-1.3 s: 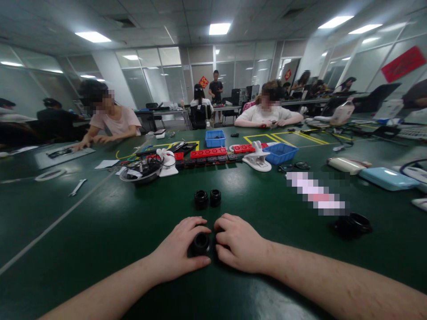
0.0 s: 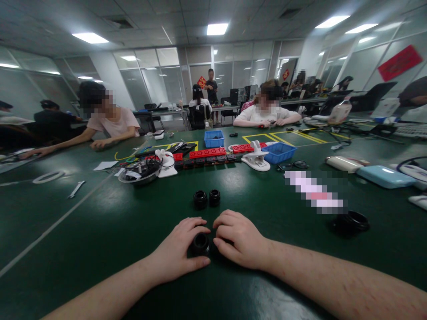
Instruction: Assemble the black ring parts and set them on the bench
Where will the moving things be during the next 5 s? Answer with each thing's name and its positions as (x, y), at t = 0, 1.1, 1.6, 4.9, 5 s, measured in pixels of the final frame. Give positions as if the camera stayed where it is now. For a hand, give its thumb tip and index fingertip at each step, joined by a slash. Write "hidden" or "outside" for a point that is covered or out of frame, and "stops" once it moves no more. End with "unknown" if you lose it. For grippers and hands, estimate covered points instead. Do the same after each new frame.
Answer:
black threaded cylindrical fitting: (200, 244) (204, 224) (238, 212) (374, 220) (375, 220)
left hand: (206, 260)/(210, 234) (208, 258)/(202, 221) stops
right hand: (215, 240)/(217, 244) (203, 231)/(203, 222) (236, 214)/(235, 209) (394, 205)/(379, 202) (405, 207)/(390, 202)

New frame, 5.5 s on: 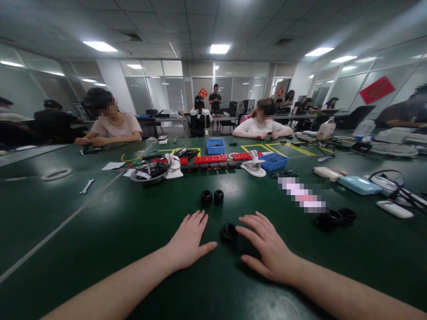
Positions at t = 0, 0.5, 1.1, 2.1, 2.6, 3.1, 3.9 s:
black ring nut: (229, 233) hidden hidden hidden hidden hidden (356, 208)
right hand: (243, 255)/(234, 229) (223, 222)/(217, 211) (266, 213)/(263, 205) (346, 296)/(331, 272) (370, 271)/(360, 254) unknown

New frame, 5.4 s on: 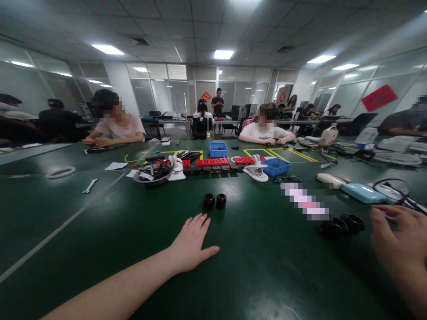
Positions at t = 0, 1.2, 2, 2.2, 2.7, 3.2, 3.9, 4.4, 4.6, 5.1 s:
black cylindrical fitting with ring: (209, 202) (200, 206) (216, 260) (226, 267) (225, 269) (224, 271) (223, 267) (222, 262) stops
left hand: (220, 247)/(212, 218) (193, 200)/(194, 204) (209, 233)/(213, 213) (222, 263)/(224, 221) (234, 287)/(237, 251) (233, 290)/(240, 243) (229, 284)/(238, 250) (224, 277)/(230, 250) (221, 279)/(232, 248) (221, 278)/(235, 244)
right hand: (370, 209)/(367, 209) (191, 211)/(200, 201) (213, 269)/(215, 253) (225, 274)/(226, 259) (224, 282)/(226, 253) (217, 278)/(210, 245) (224, 269)/(216, 251) (231, 254)/(218, 246) (232, 255)/(218, 245) (225, 271)/(217, 243)

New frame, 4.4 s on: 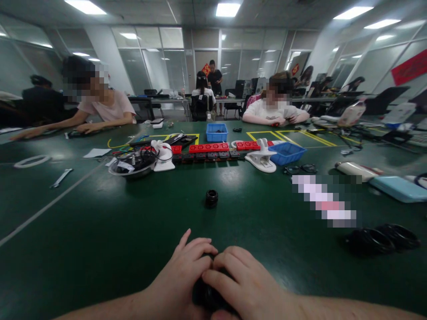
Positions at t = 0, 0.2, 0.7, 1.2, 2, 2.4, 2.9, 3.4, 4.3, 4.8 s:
black cylindrical fitting with ring: (208, 294) (210, 295) (211, 294) (206, 291) (209, 290) (212, 293) (209, 290) (214, 295) (210, 285) (212, 294)
left hand: (210, 316)/(221, 272) (207, 318)/(224, 270) (207, 316)/(228, 266) outside/(230, 269) (213, 315)/(227, 273) (209, 319)/(228, 267) (214, 316)/(229, 273) outside/(229, 263) (213, 317)/(227, 265) outside/(229, 266)
right hand: outside/(200, 280) outside/(200, 279) outside/(199, 277) outside/(195, 291) outside outside/(206, 276) outside (228, 306)/(211, 278) outside (225, 304)/(210, 280)

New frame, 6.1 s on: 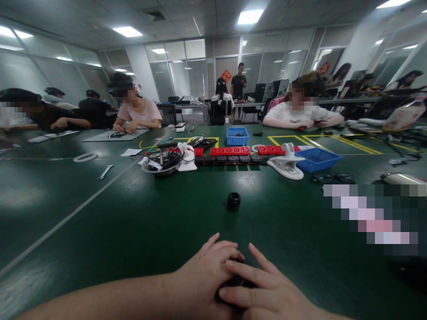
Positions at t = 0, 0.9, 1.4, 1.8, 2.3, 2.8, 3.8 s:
black cylindrical fitting with ring: (234, 288) (231, 292) (238, 289) (243, 293) (233, 292) (241, 290) (232, 292)
right hand: outside (243, 315)/(229, 299) outside (246, 311)/(233, 277) outside/(234, 315) outside outside/(236, 313)

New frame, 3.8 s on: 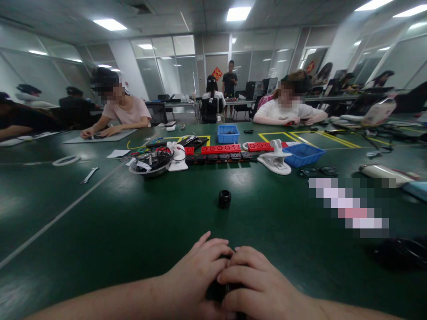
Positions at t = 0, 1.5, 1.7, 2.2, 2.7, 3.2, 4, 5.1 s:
black cylindrical fitting with ring: (222, 288) (220, 290) (222, 290) (233, 294) (233, 295) (220, 290) (232, 293) (220, 289)
left hand: outside/(242, 273) outside/(243, 278) (223, 316)/(239, 278) outside/(245, 267) outside/(242, 273) outside/(245, 274) outside/(246, 271) outside/(245, 268)
right hand: (234, 315)/(224, 308) (236, 319)/(229, 318) outside outside/(221, 277) outside/(221, 283) outside outside/(221, 275) outside/(216, 310)

